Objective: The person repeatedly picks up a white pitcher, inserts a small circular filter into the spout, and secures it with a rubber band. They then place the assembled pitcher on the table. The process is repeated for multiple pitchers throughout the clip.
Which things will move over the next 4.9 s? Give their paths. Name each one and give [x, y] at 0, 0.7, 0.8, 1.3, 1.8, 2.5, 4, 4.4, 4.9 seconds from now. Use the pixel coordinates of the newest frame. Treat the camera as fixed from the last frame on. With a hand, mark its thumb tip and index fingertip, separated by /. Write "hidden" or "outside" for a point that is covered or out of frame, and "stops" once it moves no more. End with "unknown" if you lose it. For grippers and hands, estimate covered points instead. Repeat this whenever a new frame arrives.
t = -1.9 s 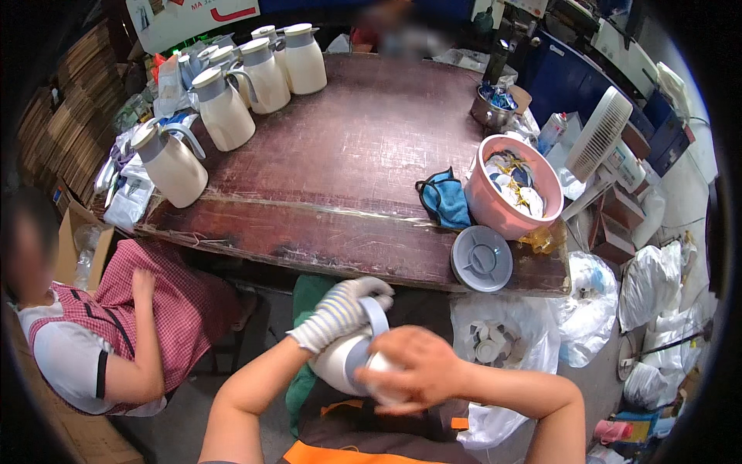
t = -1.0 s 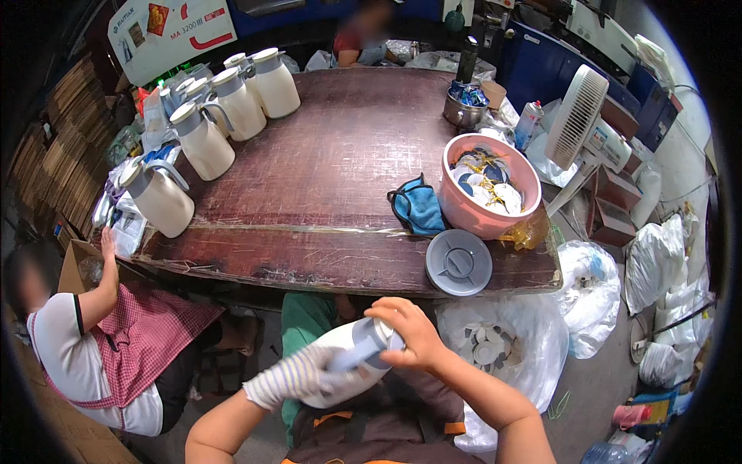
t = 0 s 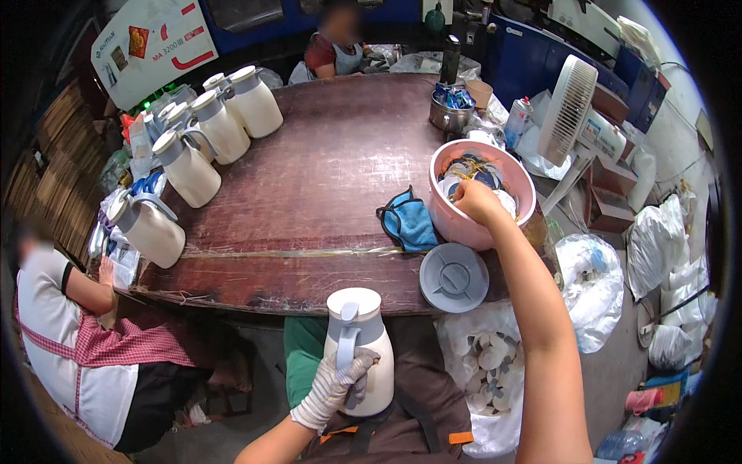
white pitcher with gray handle: [359, 360] [354, 357] [354, 358] [359, 359] [359, 359] [342, 373] [205, 228] [198, 203] [172, 187]
white pitcher lid with gray lever: [354, 304] [350, 302] [351, 303] [356, 301] [356, 301] [336, 315] [177, 191] [175, 166] [149, 159]
round blue tag with gold string: hidden [440, 311] [398, 349] [321, 344] [348, 348] [377, 365] [222, 222] hidden hidden
left hand: [368, 358]/[375, 362] [334, 341]/[359, 348] [346, 351]/[356, 347] [312, 335]/[315, 337] [329, 357]/[326, 343] [317, 352]/[322, 347] [239, 264]/[228, 252] [267, 254]/[254, 234] [222, 215]/[205, 208]
right hand: [454, 208]/[459, 199] [439, 310]/[435, 300] [395, 344]/[397, 334] [396, 336]/[384, 342] [351, 358]/[337, 327] [389, 371]/[388, 364] [387, 380]/[382, 375] [407, 359]/[404, 345] [417, 351]/[415, 347]

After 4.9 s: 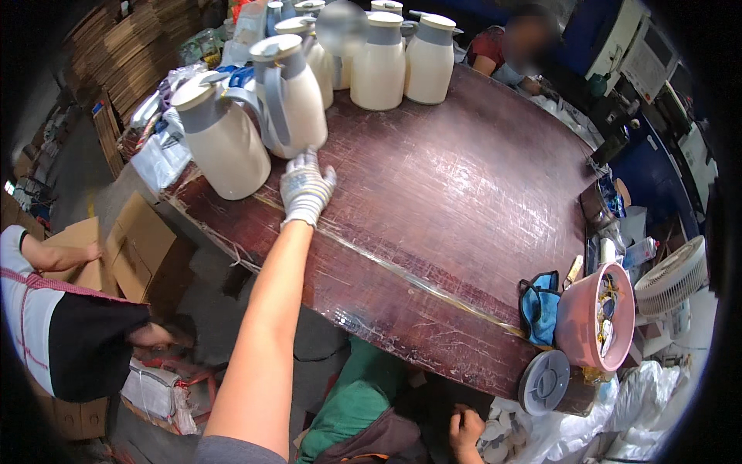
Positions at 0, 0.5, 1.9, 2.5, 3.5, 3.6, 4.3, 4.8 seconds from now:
white pitcher lid with gray lever: [276, 48] [265, 43] [258, 45] stops
left hand: [329, 167]/[309, 146] [316, 155]/[307, 145] [423, 282]/[418, 253] [432, 286]/[429, 260] [393, 274]/[394, 267] [388, 272]/[390, 266] [442, 293]/[437, 280] [451, 300]/[446, 292]
right hand: [457, 414]/[458, 409] [443, 417]/[447, 413] [438, 415]/[441, 411] [432, 417]/[433, 409] [410, 418]/[415, 407] [405, 412]/[409, 402] [432, 419]/[433, 409] [431, 421]/[432, 411]

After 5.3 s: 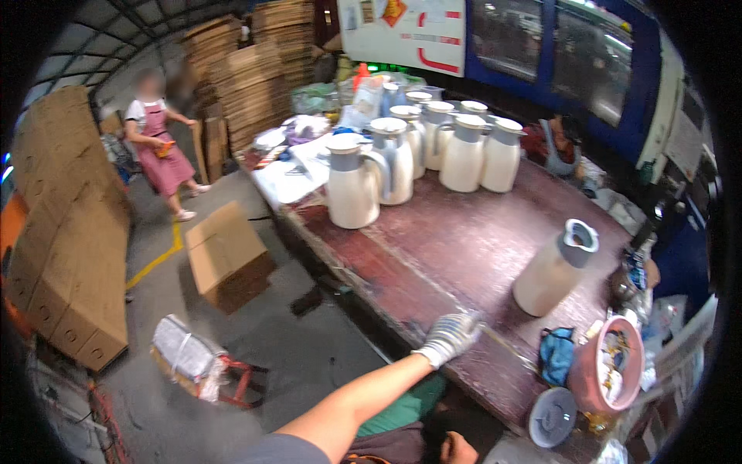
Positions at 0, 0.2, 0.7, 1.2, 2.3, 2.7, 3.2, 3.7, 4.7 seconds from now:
white pitcher with gray handle: [553, 271] [553, 271] [553, 271] [553, 271] [528, 447] [544, 447] [536, 454] [537, 458] [453, 460]
left hand: [483, 326]/[480, 319] [486, 328]/[485, 322] [484, 328]/[481, 320] [479, 350]/[479, 343] [468, 433]/[466, 423] [472, 445]/[467, 432] [469, 445]/[463, 432] outside/[464, 460] [480, 440]/[487, 434]
right hand: [447, 440]/[450, 432] [445, 443]/[450, 434] [447, 440]/[451, 432] [561, 364]/[569, 342] outside [474, 453]/[488, 457] [480, 449]/[483, 453] outside outside

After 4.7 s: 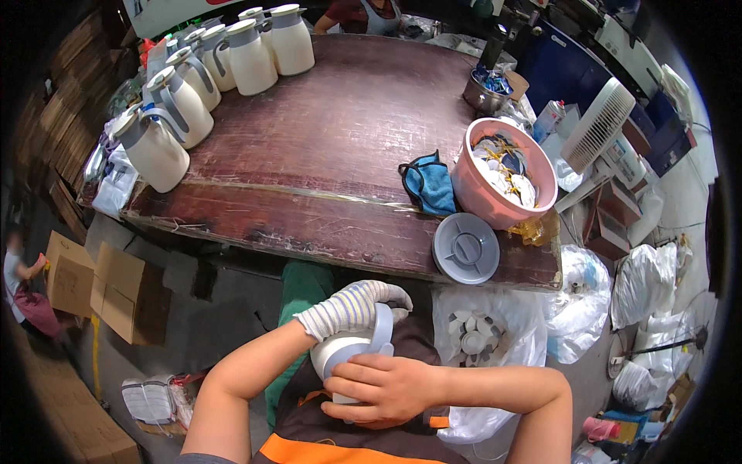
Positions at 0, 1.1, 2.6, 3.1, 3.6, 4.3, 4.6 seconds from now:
white pitcher with gray handle: [348, 357] [341, 339] [360, 316] [356, 317] [356, 319] [349, 320] [350, 317]
white pitcher lid with gray lever: [351, 392] [400, 343] [360, 252] [361, 254] [363, 251] [359, 253] [356, 251]
round blue tag with gold string: hidden hidden [541, 169] [404, 290] [376, 312] [362, 300] [391, 265]
left hand: [398, 312]/[402, 301] [359, 314]/[363, 297] [375, 312]/[383, 308] [350, 311]/[361, 307] [350, 313]/[356, 305] [339, 308]/[342, 291] [353, 309]/[355, 303]
right hand: [358, 413]/[330, 397] [382, 379]/[379, 343] [548, 177]/[551, 173] [408, 300]/[409, 282] [377, 325]/[382, 324] [362, 307]/[355, 279] [397, 260]/[395, 248]

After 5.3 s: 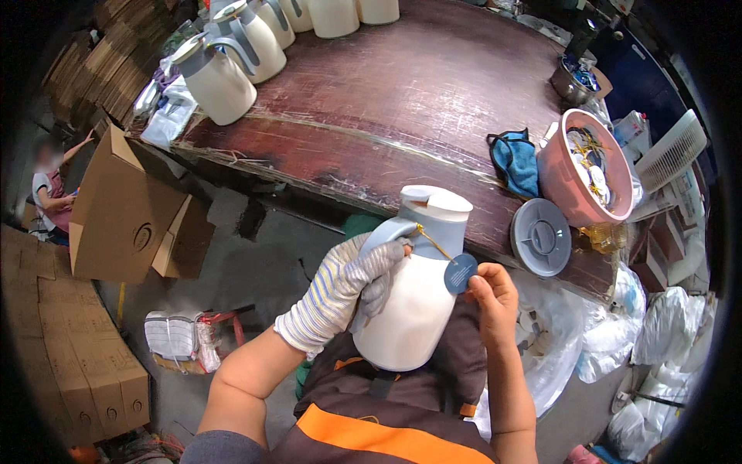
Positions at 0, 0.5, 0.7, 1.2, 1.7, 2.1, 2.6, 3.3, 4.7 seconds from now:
white pitcher with gray handle: [412, 288] [412, 248] [403, 237] [389, 244] [313, 127] [313, 127] [365, 132] [300, 23] [300, 23]
white pitcher lid with gray lever: [437, 200] [423, 146] [387, 135] [374, 165] [288, 74] [286, 72] [352, 80] outside outside
round blue tag with gold string: [460, 274] [371, 175] [346, 159] [343, 216] [291, 147] [276, 116] hidden hidden hidden
left hand: [396, 241]/[404, 252] [342, 188]/[367, 188] [335, 181]/[341, 171] [329, 215]/[330, 185] [259, 144]/[231, 116] [268, 127]/[261, 114] [342, 127]/[323, 108] [352, 141]/[336, 125] [353, 147]/[344, 135]
right hand: [473, 278]/[473, 273] [461, 293]/[434, 270] [453, 296]/[443, 272] [431, 309]/[437, 274] [422, 310]/[419, 293] [415, 307]/[413, 290] [354, 253]/[353, 222] [441, 294]/[444, 279] [436, 297]/[435, 286]

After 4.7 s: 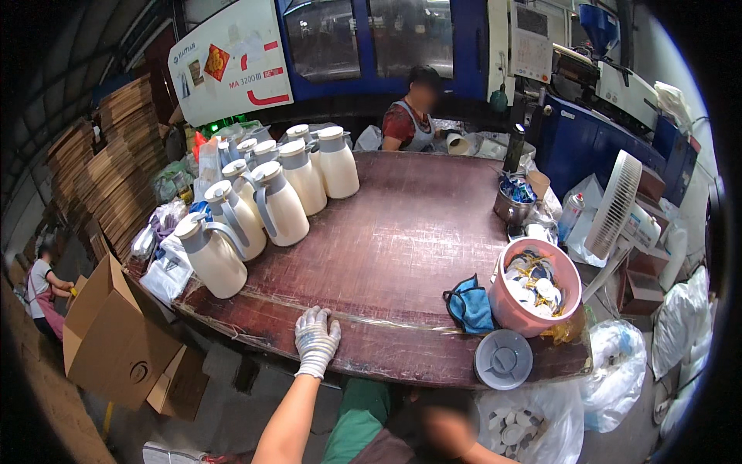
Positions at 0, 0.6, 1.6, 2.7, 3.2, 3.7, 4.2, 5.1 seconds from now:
white pitcher with gray handle: hidden hidden hidden [452, 247] [452, 247] [452, 247] [428, 270] outside
right hand: [426, 427]/[423, 419] [425, 426]/[424, 419] [422, 425]/[423, 418] [424, 425]/[424, 415] [423, 425]/[424, 415] [433, 305]/[431, 275] [447, 307]/[453, 281] [502, 437]/[504, 423]

